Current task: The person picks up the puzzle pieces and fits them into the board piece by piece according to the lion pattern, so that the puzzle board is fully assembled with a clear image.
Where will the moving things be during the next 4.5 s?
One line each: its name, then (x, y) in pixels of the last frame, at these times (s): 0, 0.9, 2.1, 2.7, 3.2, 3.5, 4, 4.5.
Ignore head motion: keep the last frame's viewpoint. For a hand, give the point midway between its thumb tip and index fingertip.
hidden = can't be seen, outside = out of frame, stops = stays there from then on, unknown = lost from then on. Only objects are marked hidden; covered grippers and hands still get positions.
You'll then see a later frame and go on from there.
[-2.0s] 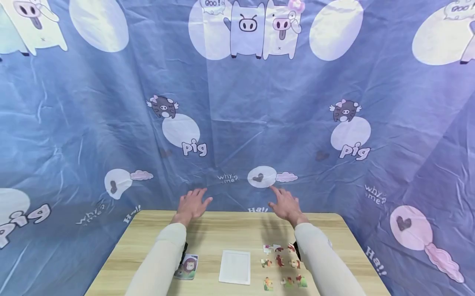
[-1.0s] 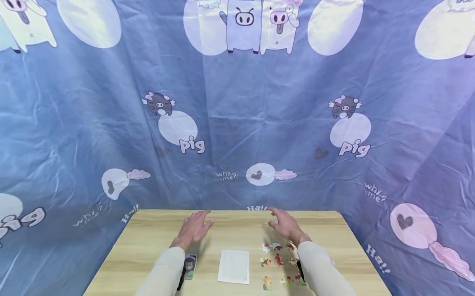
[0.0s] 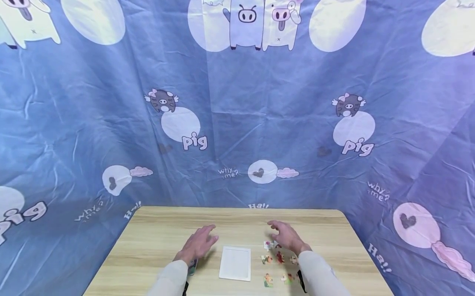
white puzzle piece with pink spot: (269, 245) (269, 245) (267, 245) (267, 243) (265, 243) (264, 241) (259, 240) (257, 244)
left hand: (220, 234) (225, 251) (229, 269) (229, 268) (228, 268) (228, 267) (227, 267) (229, 272)
right hand: (274, 232) (271, 244) (271, 249) (270, 249) (268, 247) (268, 244) (265, 242) (262, 245)

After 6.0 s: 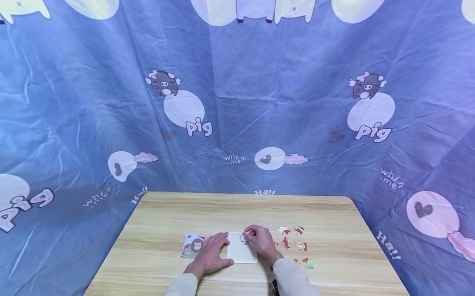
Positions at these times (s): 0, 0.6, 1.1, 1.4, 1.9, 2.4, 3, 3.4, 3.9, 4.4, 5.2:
white puzzle piece with pink spot: (244, 237) (242, 237) (238, 236) (237, 238) (234, 237) stops
right hand: (249, 238) (246, 237) (242, 236) (240, 236) (239, 234) (239, 238) (240, 242) (239, 240) (239, 240) (249, 236) (263, 231)

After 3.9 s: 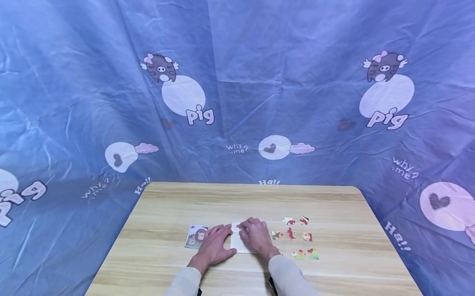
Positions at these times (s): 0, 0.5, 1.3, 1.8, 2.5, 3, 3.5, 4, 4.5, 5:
right hand: (243, 231) (253, 227) (268, 222) (281, 223) (289, 224) (292, 224) stops

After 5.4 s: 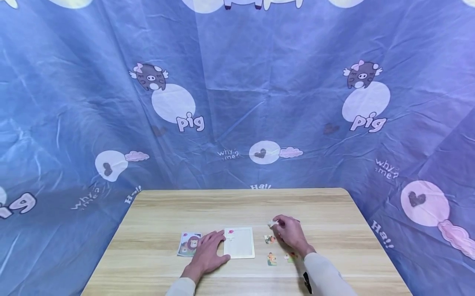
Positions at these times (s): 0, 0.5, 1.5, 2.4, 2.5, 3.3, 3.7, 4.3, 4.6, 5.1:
white puzzle piece with red-brown patch: (273, 224) (263, 226) (246, 232) (238, 233) stops
right hand: (278, 226) (269, 228) (252, 234) (244, 234) (243, 234) (242, 235) (241, 237) (241, 238) (243, 238) (253, 230)

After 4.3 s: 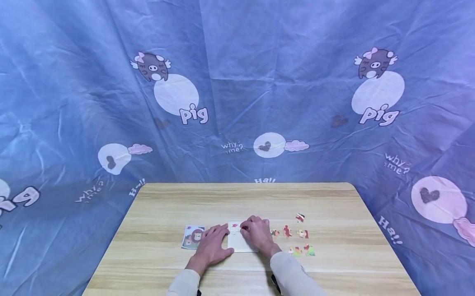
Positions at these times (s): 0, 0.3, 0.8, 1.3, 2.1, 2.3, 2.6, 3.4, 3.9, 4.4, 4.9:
right hand: (244, 231) (246, 231) (257, 224) (264, 222) (282, 217) (285, 217) (290, 217) (301, 217) (306, 218) stops

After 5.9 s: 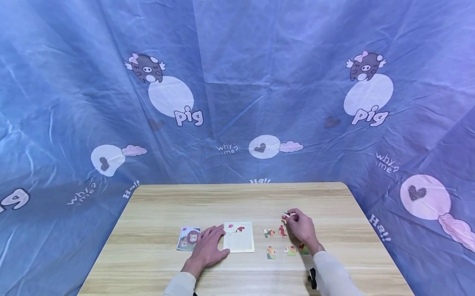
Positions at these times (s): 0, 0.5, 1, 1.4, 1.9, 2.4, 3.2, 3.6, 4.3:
puzzle piece with red and dark green patches: (286, 218) (272, 222) (263, 224) (257, 225) (251, 228) stops
right hand: (293, 218) (279, 222) (270, 224) (264, 226) (257, 228) (255, 228) (253, 227) (249, 233) (250, 233)

